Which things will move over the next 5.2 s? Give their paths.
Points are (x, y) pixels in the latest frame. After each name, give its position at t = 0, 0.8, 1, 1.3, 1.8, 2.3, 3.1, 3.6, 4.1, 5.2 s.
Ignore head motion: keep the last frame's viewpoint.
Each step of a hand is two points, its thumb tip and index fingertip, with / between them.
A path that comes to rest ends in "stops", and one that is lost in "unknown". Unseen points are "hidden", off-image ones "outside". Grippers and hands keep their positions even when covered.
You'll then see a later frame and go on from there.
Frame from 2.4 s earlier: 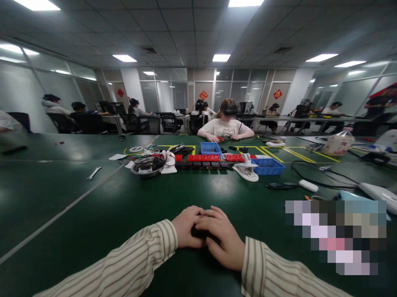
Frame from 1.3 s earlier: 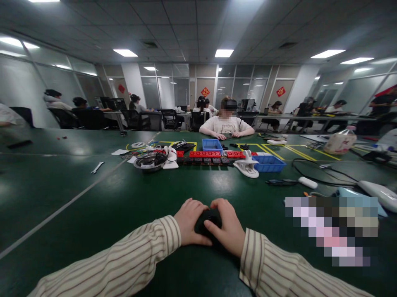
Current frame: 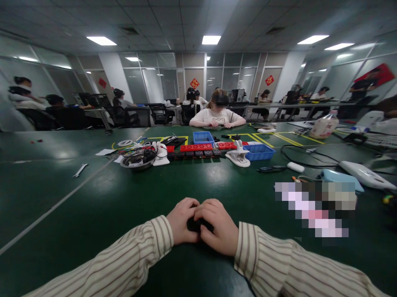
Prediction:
small round black object: (198, 224) (199, 217) (198, 211) (199, 210) (200, 212) (201, 209) (200, 212) (201, 212) (199, 212) (201, 214)
left hand: (199, 236)/(202, 219) (201, 227)/(201, 209) (200, 220)/(201, 205) (202, 222)/(201, 196) (202, 221)/(200, 204) (204, 224)/(202, 199) (205, 223)/(202, 200) (204, 221)/(200, 208) (204, 220)/(201, 210) (205, 231)/(206, 199)
right hand: (203, 227)/(196, 225) (197, 218)/(196, 209) (203, 216)/(192, 213) (202, 214)/(194, 199) (202, 210)/(195, 204) (199, 211)/(199, 197) (205, 210)/(194, 202) (196, 212)/(200, 204) (207, 212)/(196, 208) (201, 212)/(194, 204)

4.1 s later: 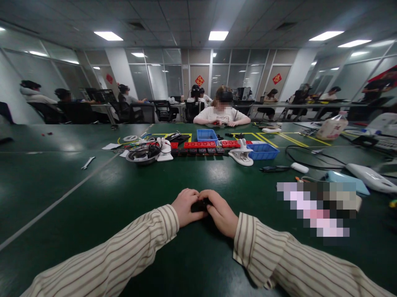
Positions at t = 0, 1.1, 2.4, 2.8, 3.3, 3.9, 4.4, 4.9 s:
left hand: (206, 214)/(203, 205) (207, 224)/(208, 195) (209, 224)/(204, 201) (202, 220)/(203, 207) (209, 228)/(205, 201) (201, 222)/(204, 200) (207, 226)/(203, 201) (201, 221)/(205, 208)
right hand: (209, 206)/(199, 202) (204, 206)/(197, 198) (198, 210)/(203, 200) (208, 218)/(199, 218) (199, 209)/(205, 195) (208, 222)/(196, 222) (198, 211)/(206, 201) (208, 219)/(197, 216)

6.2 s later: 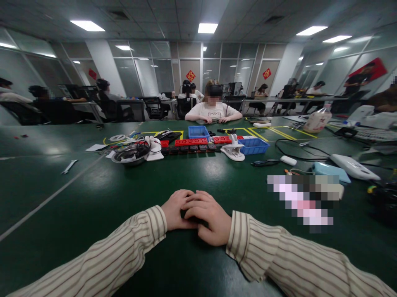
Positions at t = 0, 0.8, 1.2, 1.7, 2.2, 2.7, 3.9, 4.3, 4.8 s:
right hand: (200, 228)/(188, 223) (200, 220)/(187, 217) (193, 216)/(189, 200) (196, 215)/(187, 207) (192, 214)/(189, 199) (196, 214)/(190, 206) (201, 221)/(188, 218) (189, 212)/(193, 199) (198, 218)/(187, 216)

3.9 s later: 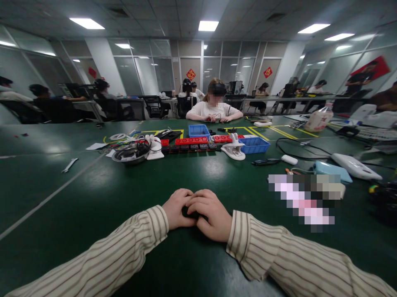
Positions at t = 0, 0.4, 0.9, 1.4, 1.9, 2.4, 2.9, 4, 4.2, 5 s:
left hand: (195, 221)/(196, 208) (200, 228)/(197, 201) (195, 222)/(197, 207) (201, 226)/(197, 197) (197, 223)/(197, 207) (202, 225)/(196, 202) (195, 224)/(196, 212) (196, 225)/(198, 209) (200, 230)/(199, 198) (197, 227)/(200, 207)
right hand: (201, 220)/(188, 217) (189, 211)/(194, 198) (199, 217)/(187, 215) (189, 211)/(193, 200) (199, 217)/(193, 225) (189, 211)/(194, 200) (199, 218)/(191, 225) (197, 219)/(186, 222) (191, 218)/(187, 204) (197, 219)/(191, 218)

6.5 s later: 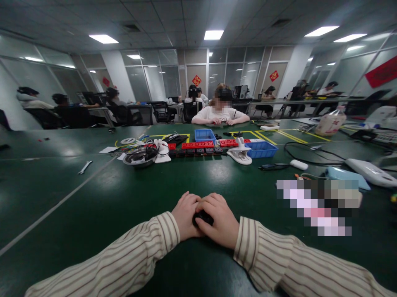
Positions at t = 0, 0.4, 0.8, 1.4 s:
right hand: (199, 220)/(197, 216) (206, 231)/(202, 236) (193, 225)/(198, 211) (202, 228)/(194, 225)

